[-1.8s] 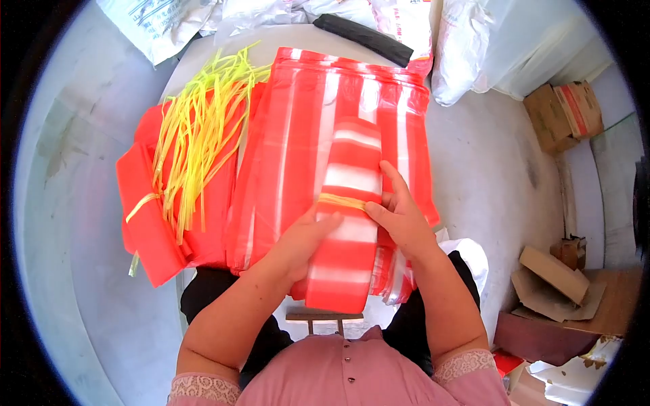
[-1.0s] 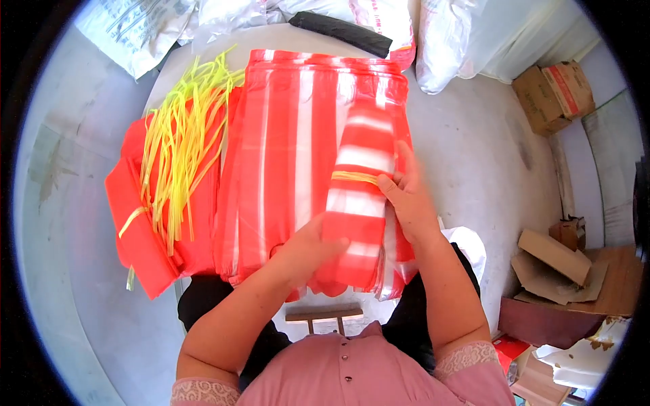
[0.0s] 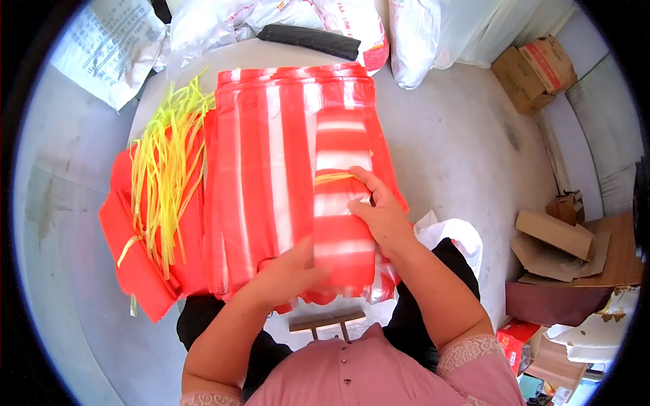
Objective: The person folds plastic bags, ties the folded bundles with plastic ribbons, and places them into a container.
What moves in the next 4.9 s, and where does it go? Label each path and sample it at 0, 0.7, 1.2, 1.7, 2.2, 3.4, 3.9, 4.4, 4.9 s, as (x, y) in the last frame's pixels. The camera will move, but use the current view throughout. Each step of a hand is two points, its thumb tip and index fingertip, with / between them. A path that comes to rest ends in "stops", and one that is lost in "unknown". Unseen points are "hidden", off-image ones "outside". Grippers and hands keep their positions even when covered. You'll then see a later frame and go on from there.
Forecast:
folded red-and-white striped bag bundle tied with yellow ribbon: (343, 188) (346, 186) (376, 185) (514, 233) (449, 295) (442, 272) stops
left hand: (328, 270)/(330, 251) (265, 233)/(253, 191) (263, 229)/(252, 188) (254, 223)/(252, 186) (259, 222)/(253, 184) unknown
right hand: (351, 205)/(351, 171) (348, 203)/(351, 170) (384, 198)/(384, 168) (524, 251)/(527, 226) (454, 300)/(453, 283) (437, 284)/(441, 270) (430, 288)/(435, 271) (424, 296)/(436, 282) (427, 291)/(435, 279)

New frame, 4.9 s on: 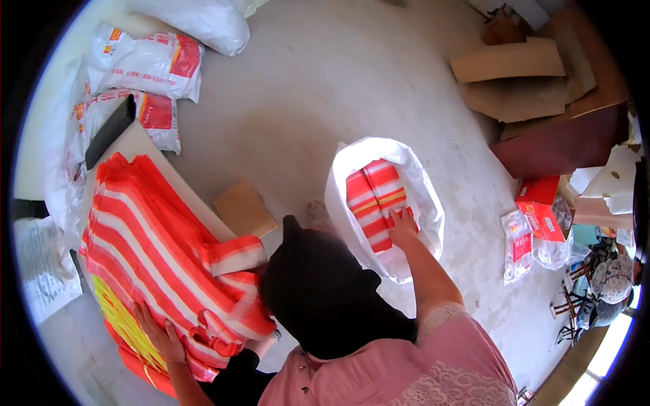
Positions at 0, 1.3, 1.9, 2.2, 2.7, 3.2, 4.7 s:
red-and-white striped plastic bag: (157, 249) (157, 249) (157, 249) (157, 249) (152, 261) stops
left hand: (166, 319)/(140, 302) (159, 326)/(137, 309) (156, 321)/(135, 303) (155, 321)/(132, 304) (171, 337)/(163, 336) (128, 343)/(126, 331) (150, 359)/(134, 333)
right hand: (390, 230)/(392, 210) (172, 304)/(151, 289) (191, 316)/(169, 316) (189, 320)/(173, 327) (163, 333)/(158, 327) (157, 324)/(149, 310) (144, 305)/(139, 291)

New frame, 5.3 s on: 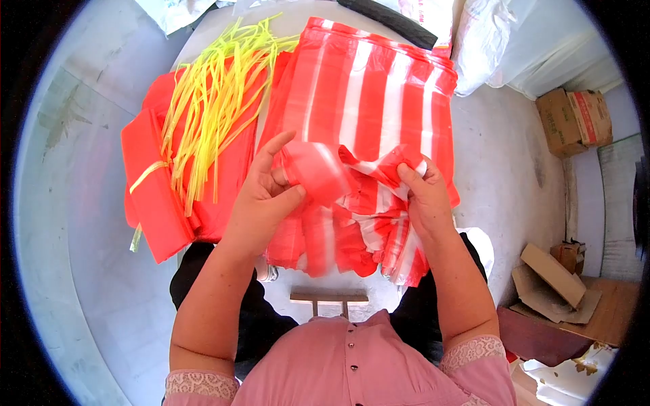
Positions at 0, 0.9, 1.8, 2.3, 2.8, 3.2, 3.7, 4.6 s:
left hand: (303, 191)/(293, 136) (286, 180)/(294, 147) (307, 199)/(298, 146) (319, 214)/(300, 144) (316, 210)/(300, 146) (322, 215)/(301, 147) (306, 242)/(291, 171) (271, 237)/(290, 238)
right hand: (399, 163)/(397, 146) (396, 166)/(394, 148) (397, 165)/(394, 150) (396, 165)/(393, 149) (394, 165)/(392, 148) (394, 165)/(392, 148) (384, 180)/(382, 162) (355, 234)/(351, 227)

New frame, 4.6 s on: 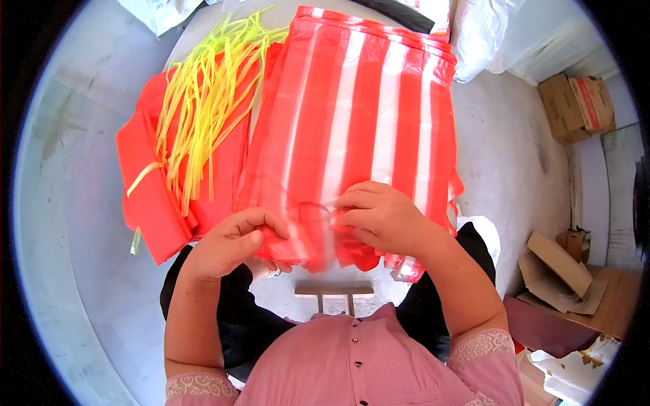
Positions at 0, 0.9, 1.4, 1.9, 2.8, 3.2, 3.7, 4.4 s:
red-and-white striped plastic bag: (355, 130) (361, 122) (359, 119) (358, 119) (365, 117) (373, 127) (380, 130) (383, 130)
left hand: (264, 234)/(284, 234) (337, 152)/(348, 172) (345, 143)/(358, 163) (334, 188)/(344, 179) (346, 193)/(343, 183) (339, 178)/(339, 174) (336, 170)/(335, 170) (337, 172)/(335, 173)
right hand: (353, 227)/(349, 220) (363, 228)/(358, 225) (361, 218)/(363, 215) (358, 220)/(356, 213) (379, 173)/(372, 172) (461, 158)/(442, 156) (466, 178)/(430, 167) (485, 266)/(424, 237)

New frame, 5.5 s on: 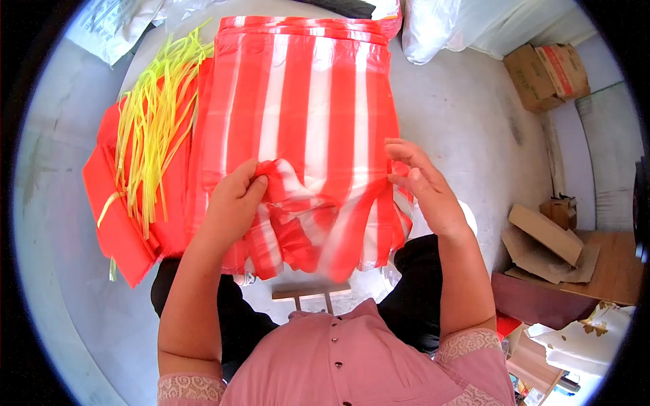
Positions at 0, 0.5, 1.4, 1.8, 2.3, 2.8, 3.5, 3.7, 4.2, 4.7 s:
red-and-white striped plastic bag: (296, 130) (296, 129) (291, 130) (284, 124) (279, 118) stops
left hand: (264, 177)/(267, 175) (264, 177)/(268, 173) (274, 222)/(278, 210) (273, 228)/(276, 214) (269, 231)/(271, 221) (274, 232)/(275, 223) (274, 236)/(282, 225) (273, 235)/(280, 223) (275, 233)/(271, 224) (278, 208)/(272, 199)
right hand: (411, 165)/(388, 152) (399, 171)/(366, 159) (367, 210)/(337, 197) (346, 204)/(310, 189) (317, 188)/(294, 166) (297, 187)/(276, 161) (293, 190)/(271, 155) (292, 183)/(272, 148) (292, 192)/(267, 161) (281, 185)/(260, 160)

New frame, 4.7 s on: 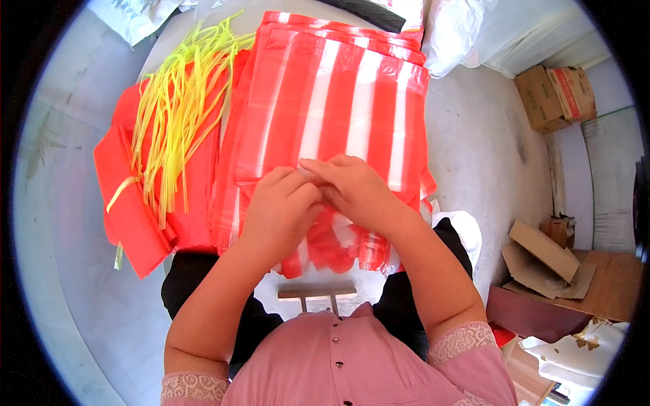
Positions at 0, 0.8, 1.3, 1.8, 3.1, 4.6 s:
red-and-white striped plastic bag: (332, 121) (334, 125) (332, 120) (332, 120) (330, 140) (333, 136)
left hand: (317, 208)/(314, 199) (319, 196)/(313, 190) (317, 189)/(308, 185) (314, 191)/(313, 181) (263, 192)/(254, 185) (245, 176)/(240, 171)
right hand: (321, 186)/(303, 159) (333, 181)/(320, 151) (330, 214)/(329, 200) (336, 211)/(331, 198) (352, 179)/(363, 182) (407, 178)/(402, 172)

